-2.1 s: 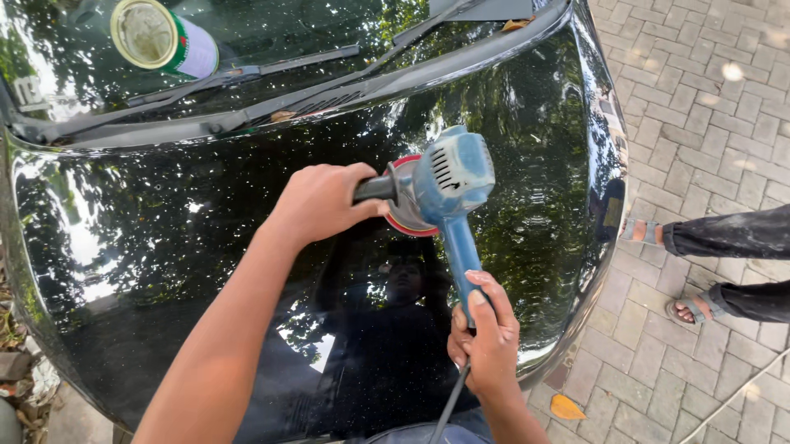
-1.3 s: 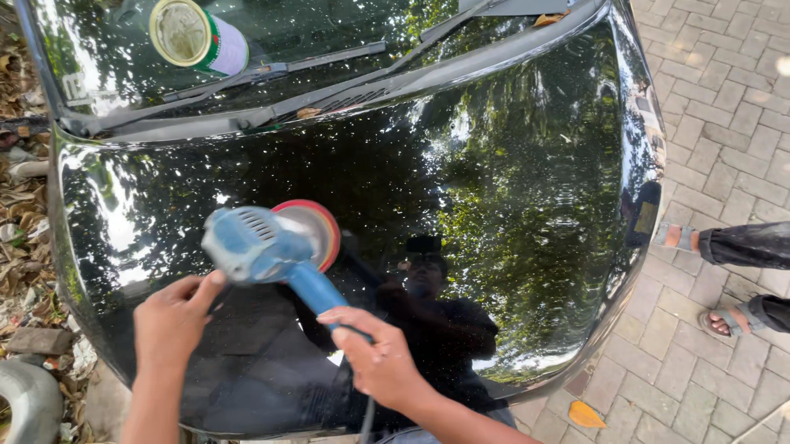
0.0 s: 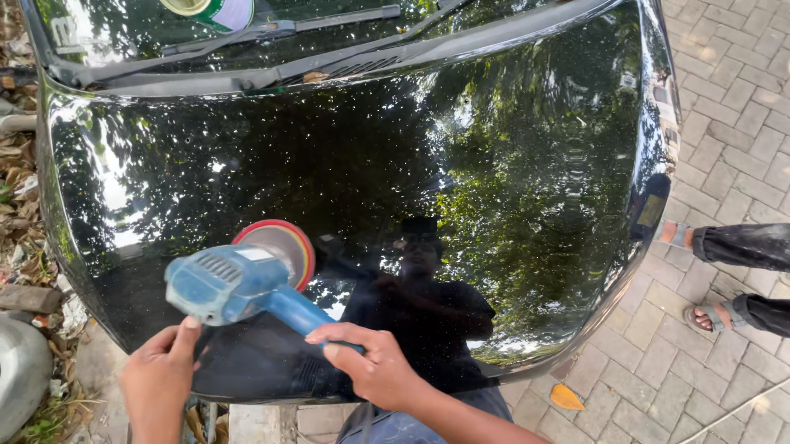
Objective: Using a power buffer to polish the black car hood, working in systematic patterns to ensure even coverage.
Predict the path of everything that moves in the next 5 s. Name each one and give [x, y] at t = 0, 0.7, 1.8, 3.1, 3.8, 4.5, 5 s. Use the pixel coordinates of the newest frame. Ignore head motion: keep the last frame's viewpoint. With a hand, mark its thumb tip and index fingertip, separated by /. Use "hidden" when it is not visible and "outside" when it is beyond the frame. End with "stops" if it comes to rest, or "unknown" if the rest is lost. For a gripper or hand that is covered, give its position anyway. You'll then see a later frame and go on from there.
blue power buffer with red pad: [241, 281] [467, 264] [318, 153] [246, 139] [444, 75] [210, 101] [412, 18]
left hand: [194, 326]/[206, 345] [402, 269]/[380, 288] [269, 175]/[259, 193] [194, 198]/[189, 191] [346, 99]/[354, 95] [159, 171]/[153, 165] [328, 67]/[331, 60]
right hand: [335, 355]/[316, 351] [514, 382]/[507, 365] [383, 251]/[369, 231] [310, 225]/[293, 209] [473, 177]/[464, 158] [275, 172]/[256, 159] [454, 109]/[444, 88]

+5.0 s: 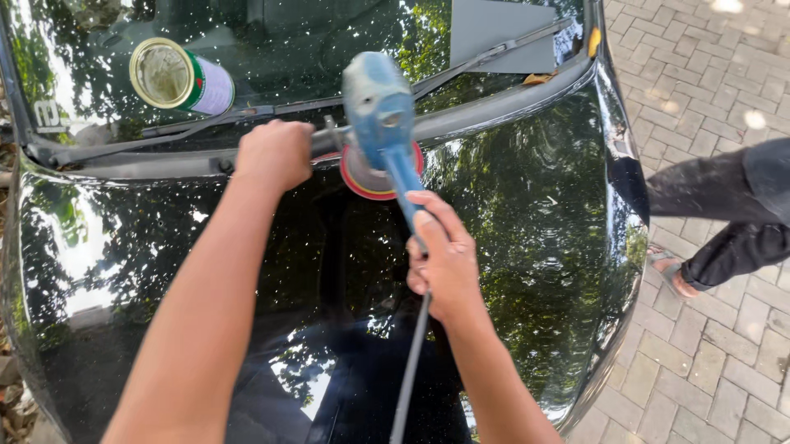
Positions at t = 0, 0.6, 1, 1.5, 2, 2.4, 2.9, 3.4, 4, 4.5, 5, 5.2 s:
blue power buffer with red pad: [380, 130] [288, 150] [99, 193] [130, 218] [389, 175] [345, 194] [49, 296] [106, 275] [404, 228] [270, 261] [43, 383] [84, 366]
left hand: [302, 165]/[306, 157] [219, 194]/[225, 189] [60, 265]/[65, 264] [93, 281]/[96, 277] [308, 189]/[314, 188] [267, 219]/[273, 217] [35, 365]/[31, 360] [79, 343]/[77, 336] [314, 242]/[325, 230] [191, 301]/[206, 288] outside/[32, 442] [67, 433]/[68, 419]
right hand: [421, 224]/[410, 203] [328, 245]/[318, 226] [152, 263]/[133, 252] [185, 297]/[167, 284] [421, 287]/[413, 262] [379, 310]/[371, 286] [109, 365]/[88, 355] [167, 363]/[147, 358] [425, 355]/[420, 327] [310, 383]/[299, 356] outside outside

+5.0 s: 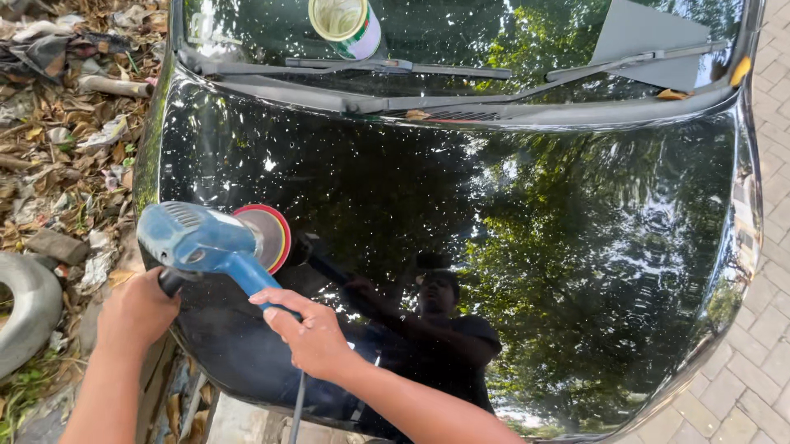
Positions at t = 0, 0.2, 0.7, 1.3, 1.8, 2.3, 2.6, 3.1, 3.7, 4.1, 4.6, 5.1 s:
blue power buffer with red pad: [212, 244] [249, 239] [512, 252] [494, 288] [211, 311] [383, 358] [535, 394] [392, 352] [149, 307] [255, 199] [185, 268] [156, 245]
left hand: [177, 305]/[173, 295] [210, 295]/[208, 285] [414, 266]/[422, 259] [399, 313]/[407, 305] [190, 378]/[185, 363] [322, 408]/[314, 401] [444, 402]/[445, 399] [317, 413]/[319, 398] [138, 374]/[143, 367] [206, 253]/[214, 249] [162, 341]/[163, 327] [154, 314]/[145, 312]
right hand: [276, 320]/[258, 313] [313, 325]/[296, 314] [543, 381]/[533, 357] [536, 416]/[528, 396] [293, 382]/[280, 370] outside outside outside [231, 344]/[213, 341] [313, 274]/[299, 259] [266, 320]/[249, 310] [227, 278]/[210, 268]

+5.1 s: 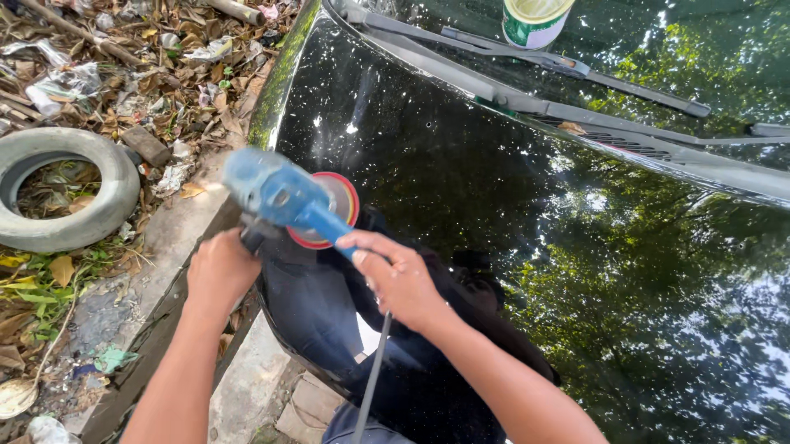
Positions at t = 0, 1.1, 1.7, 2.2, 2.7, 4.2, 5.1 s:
blue power buffer with red pad: [286, 200] [263, 246] [335, 160] [328, 196] [274, 247] [698, 392] outside
left hand: [258, 264]/[248, 258] [252, 318]/[245, 314] [294, 225]/[282, 216] [284, 258]/[281, 250] [250, 309]/[239, 307] [554, 345]/[572, 341] outside/[474, 441]
right hand: [362, 263]/[346, 247] [353, 285]/[333, 279] [412, 229]/[395, 213] [398, 272]/[384, 256] [358, 314]/[334, 307] outside outside

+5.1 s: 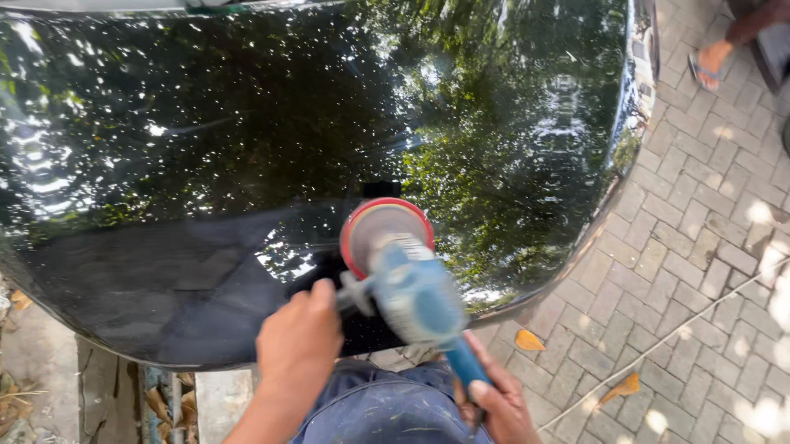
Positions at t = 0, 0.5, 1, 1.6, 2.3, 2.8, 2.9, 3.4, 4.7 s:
blue power buffer with red pad: [407, 284] [466, 308] [290, 369] [543, 338] [275, 409] [462, 400] [498, 395] [429, 409] [516, 394]
left hand: [320, 328]/[322, 317] [382, 345]/[383, 341] [289, 424]/[264, 393] [473, 361]/[478, 345] outside/[221, 429] [403, 422]/[403, 393] [441, 411]/[442, 386] outside/[367, 420] [469, 425]/[459, 393]
right hand: [476, 393]/[470, 345] [494, 380]/[489, 390] [342, 409]/[378, 393] [558, 392]/[536, 425] outside [462, 443]/[447, 430] outside outside [509, 443]/[506, 439]

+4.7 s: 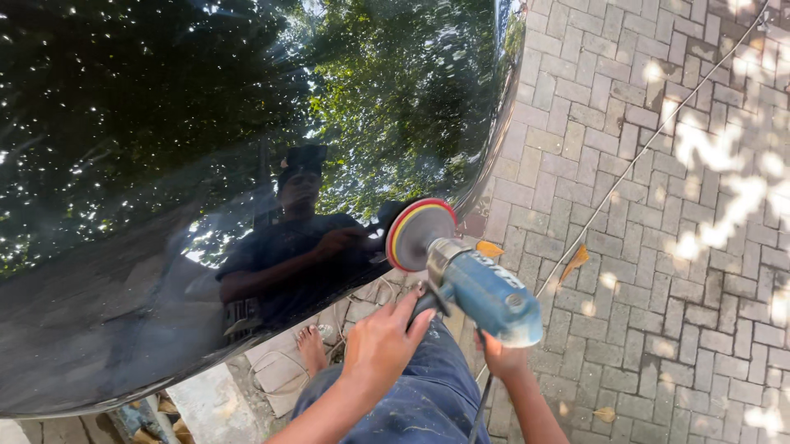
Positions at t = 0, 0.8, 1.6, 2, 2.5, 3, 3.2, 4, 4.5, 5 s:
blue power buffer with red pad: [474, 284] [244, 404] [478, 264] [482, 272] [198, 416] [333, 265] [441, 184] outside outside outside
left hand: [431, 324]/[414, 300] outside [429, 301]/[416, 296] [429, 315]/[422, 296] outside [268, 323]/[282, 330] [382, 224]/[360, 236] outside outside outside
right hand: [482, 333]/[480, 331] [300, 430]/[328, 402] [499, 323]/[486, 335] [485, 327]/[483, 325] outside/[278, 392] [405, 331]/[403, 316] [488, 262]/[490, 284] [18, 124]/outside outside outside

